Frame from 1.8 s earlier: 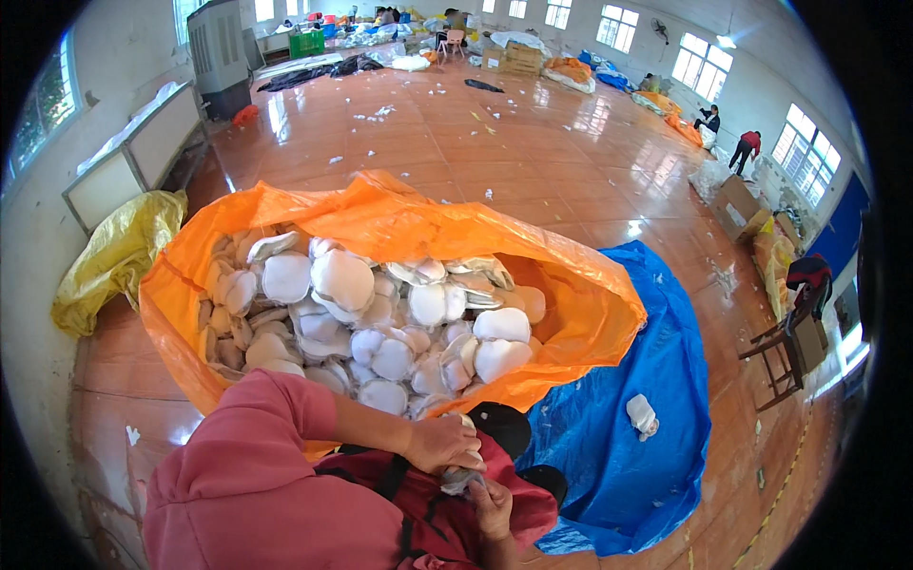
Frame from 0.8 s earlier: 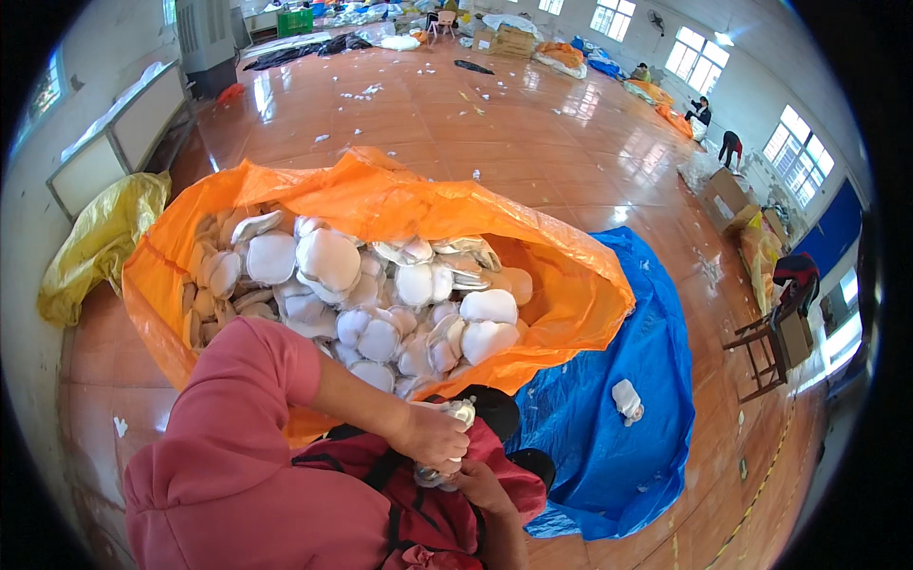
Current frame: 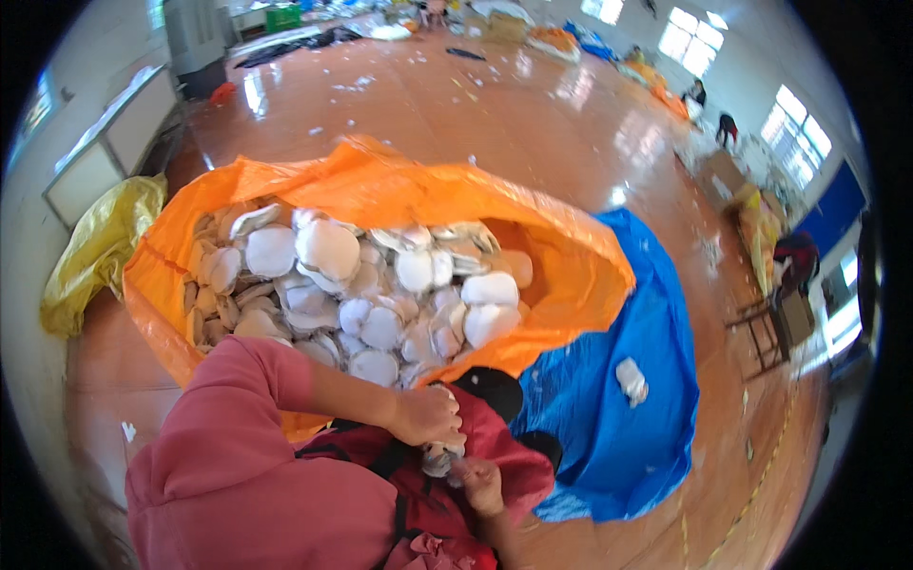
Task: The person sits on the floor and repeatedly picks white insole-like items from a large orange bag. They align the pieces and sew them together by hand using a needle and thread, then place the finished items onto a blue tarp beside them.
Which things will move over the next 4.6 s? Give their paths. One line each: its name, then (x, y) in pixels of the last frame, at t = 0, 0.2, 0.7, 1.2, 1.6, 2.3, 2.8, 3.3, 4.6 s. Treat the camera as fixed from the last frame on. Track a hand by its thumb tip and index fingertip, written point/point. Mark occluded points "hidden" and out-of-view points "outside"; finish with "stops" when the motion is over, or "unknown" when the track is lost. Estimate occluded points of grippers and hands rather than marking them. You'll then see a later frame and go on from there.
white and gray plush fabric piece: (444, 450) (456, 447) (463, 431) (464, 440) (452, 450) (457, 460) (452, 460) (459, 446) (444, 471)
left hand: (437, 442)/(451, 436) (449, 450)/(455, 435) (482, 446)/(483, 412) (483, 455)/(484, 412) (469, 463)/(467, 424) (465, 470)/(470, 443) (461, 473)/(463, 464) (476, 434)/(476, 435) (460, 470)/(455, 452)
right hand: (456, 465)/(449, 473) (486, 446)/(475, 447) (512, 436)/(513, 427) (485, 437)/(494, 436) (489, 446)/(484, 457) (510, 455)/(502, 461) (468, 482)/(486, 436) (467, 449)/(485, 432) (451, 465)/(460, 451)

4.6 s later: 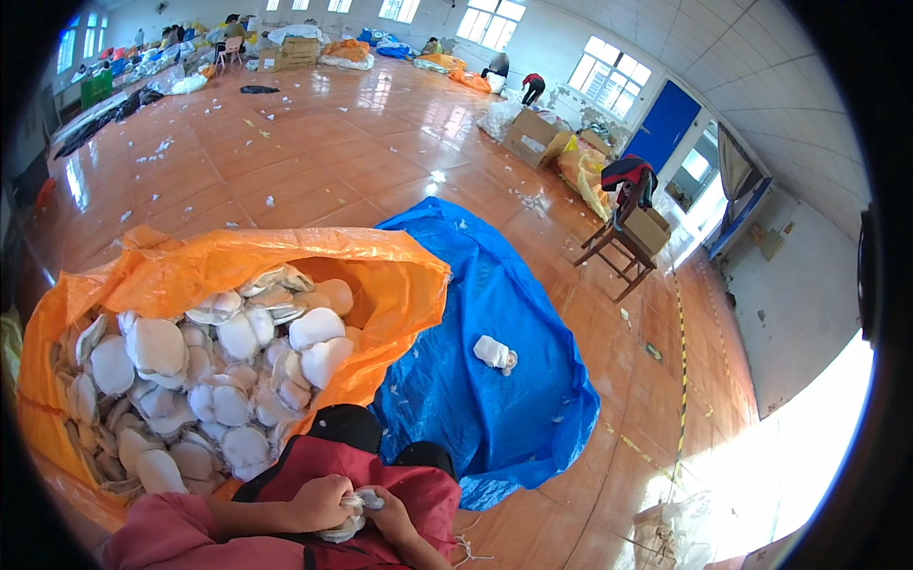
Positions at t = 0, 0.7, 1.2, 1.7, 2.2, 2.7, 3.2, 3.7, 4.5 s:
white and gray plush fabric piece: (349, 516) (332, 509) (337, 507) (342, 501) (347, 503) (350, 497) (346, 507) (347, 515) (347, 518)
left hand: (360, 511)/(346, 497) (331, 498)/(327, 487) (324, 499)/(328, 488) (333, 506)/(321, 482) (338, 503)/(316, 495) (356, 495)/(351, 456) (342, 488)/(348, 480) (346, 502)/(353, 490) (340, 502)/(344, 487)
right hand: (355, 507)/(355, 491) (342, 509)/(346, 484) (355, 500)/(357, 474) (362, 489)/(361, 480) (378, 481)/(371, 484) (358, 479)/(359, 474) (365, 510)/(356, 482) (347, 525)/(338, 491) (354, 522)/(339, 495)

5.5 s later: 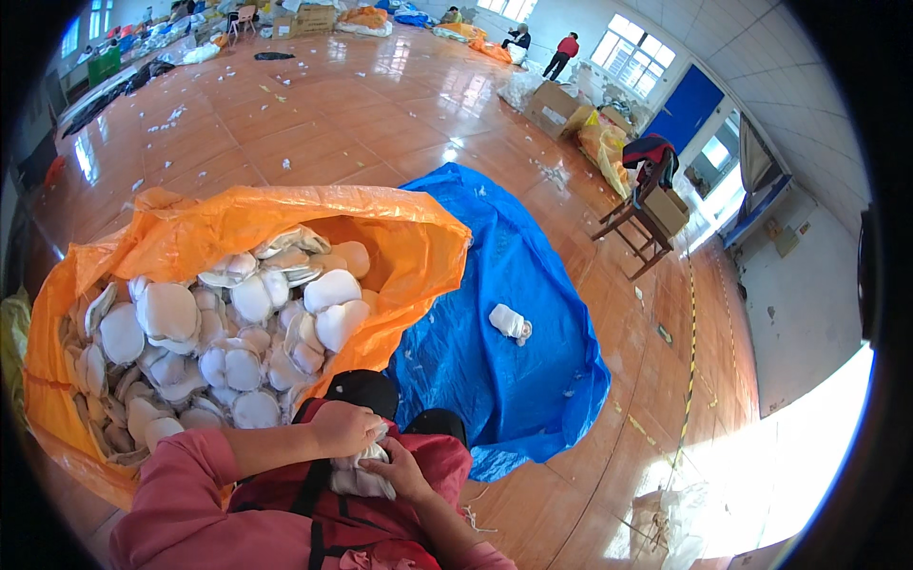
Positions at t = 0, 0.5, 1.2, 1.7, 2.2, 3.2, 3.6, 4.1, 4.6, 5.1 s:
white and gray plush fabric piece: (362, 466) (360, 469) (363, 467) (363, 469) (363, 462) (363, 465) (365, 465) (375, 474) (371, 480) (366, 487)
left hand: (377, 434)/(371, 431) (377, 424)/(365, 428) (378, 421)/(368, 425) (382, 424)/(371, 425) (379, 415)/(368, 415) (375, 425)/(372, 418) (383, 423)/(372, 420) (371, 477)/(398, 438) (392, 459)/(388, 442) (381, 456)/(373, 454)
right hand: (361, 463)/(367, 446) (364, 461)/(375, 445) (371, 462)/(378, 450) (369, 454)/(384, 454) (373, 458)/(389, 460) (357, 459)/(375, 440) (364, 465)/(376, 454) (386, 474)/(385, 457) (377, 480)/(372, 445) (374, 489)/(388, 480)

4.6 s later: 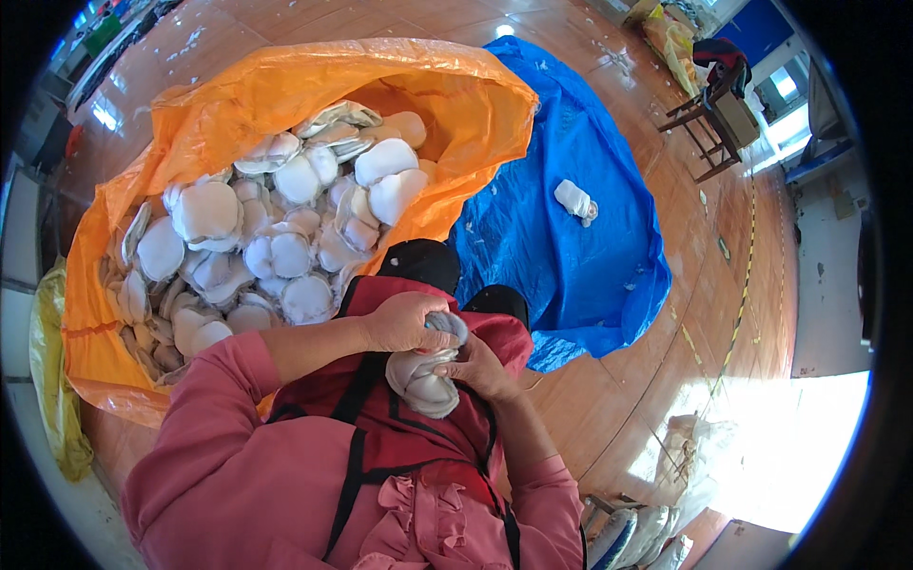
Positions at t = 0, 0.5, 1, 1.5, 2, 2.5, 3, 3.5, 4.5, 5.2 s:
white and gray plush fabric piece: (427, 368) (420, 375) (423, 364) (429, 347) (427, 338) (427, 321) (423, 312) (425, 321) (430, 332) (425, 296)
left hand: (451, 343)/(447, 324) (438, 339)/(430, 338) (440, 344)/(437, 318) (451, 315)/(436, 294) (442, 299)/(426, 294) (447, 278)/(440, 262) (435, 262)/(436, 257) (439, 274)/(439, 266) (414, 331)/(446, 299) (432, 253)/(421, 251)
right hand: (432, 368)/(429, 327) (429, 377)/(444, 367) (432, 363)/(447, 350) (445, 346)/(453, 325) (445, 333)/(446, 321) (430, 323)/(443, 308) (438, 310)/(446, 306) (416, 317)/(431, 311) (445, 336)/(452, 344) (442, 287)/(454, 302)

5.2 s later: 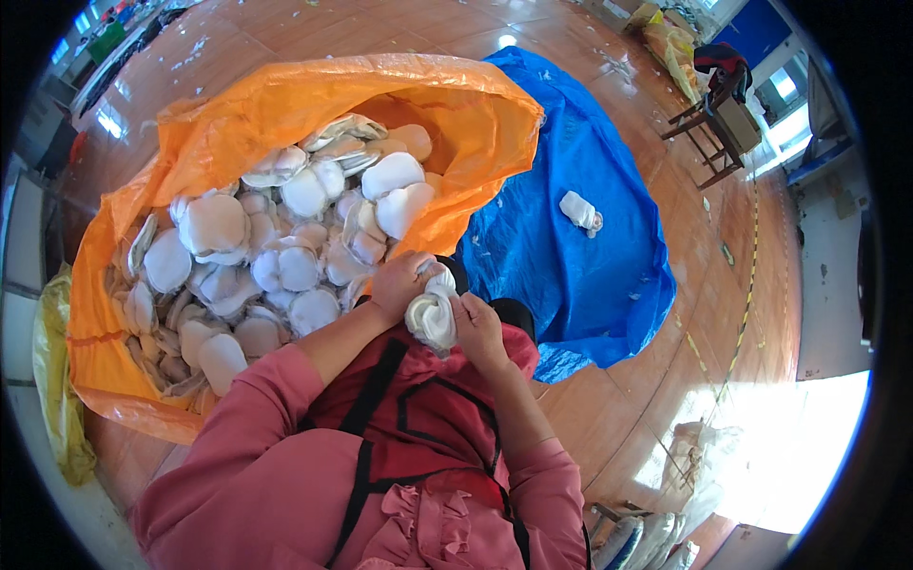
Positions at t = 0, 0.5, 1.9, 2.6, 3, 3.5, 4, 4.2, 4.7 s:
white and gray plush fabric piece: (434, 311) (443, 318) (449, 324) (454, 318) (456, 317) (420, 347) (405, 366) (399, 371) (419, 341)
left hand: (441, 267)/(429, 266) (456, 272)/(439, 272) (475, 269)/(449, 275) (471, 265)/(446, 266) (466, 275)/(447, 264) (436, 344)/(423, 320) (433, 354)/(414, 348) (425, 358)/(410, 355) (408, 280)/(416, 298)
right hand: (451, 301)/(462, 316) (463, 328)/(467, 334) (448, 341)/(460, 332) (457, 329)/(471, 316) (466, 329)/(470, 318) (442, 356)/(446, 335) (432, 382)/(444, 365) (431, 389)/(441, 375) (440, 352)/(442, 345)

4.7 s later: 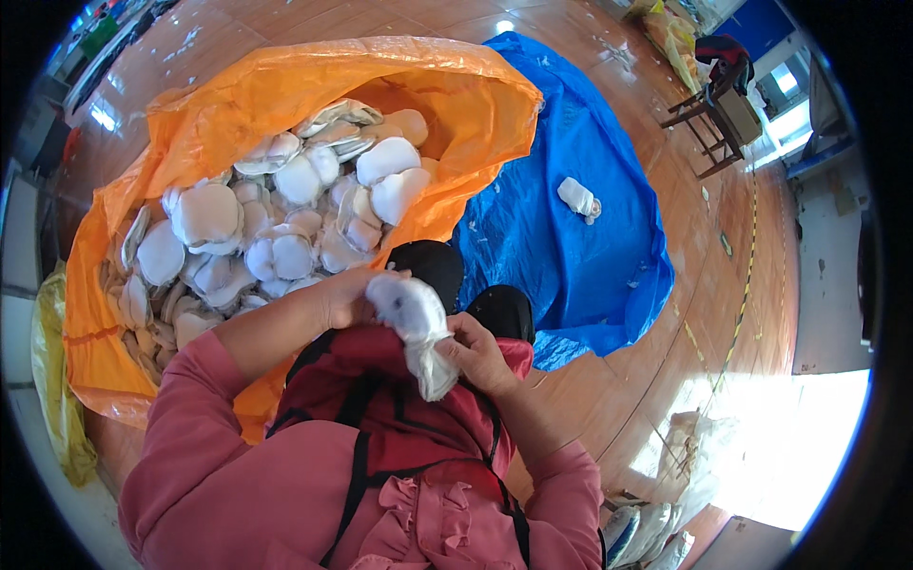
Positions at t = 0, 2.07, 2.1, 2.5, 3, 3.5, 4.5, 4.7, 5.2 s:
white and gray plush fabric piece: (415, 331) (430, 311) (429, 311) (430, 316) (431, 314) (432, 320) (411, 348) (410, 349) (418, 358)
left hand: (403, 268)/(412, 286) (419, 345)/(417, 341) (418, 345)/(416, 341) (413, 349)/(415, 341) (415, 331)/(429, 315) (413, 343)/(423, 333) (411, 337)/(412, 323) (413, 336)/(411, 322) (423, 368)/(421, 337)
right hand: (437, 342)/(438, 335) (441, 311)/(453, 298) (442, 311)/(454, 300) (448, 309)/(453, 300) (442, 297)/(450, 290) (435, 300)/(436, 299) (428, 357)/(431, 326) (428, 360)/(431, 332) (427, 350)/(439, 332)

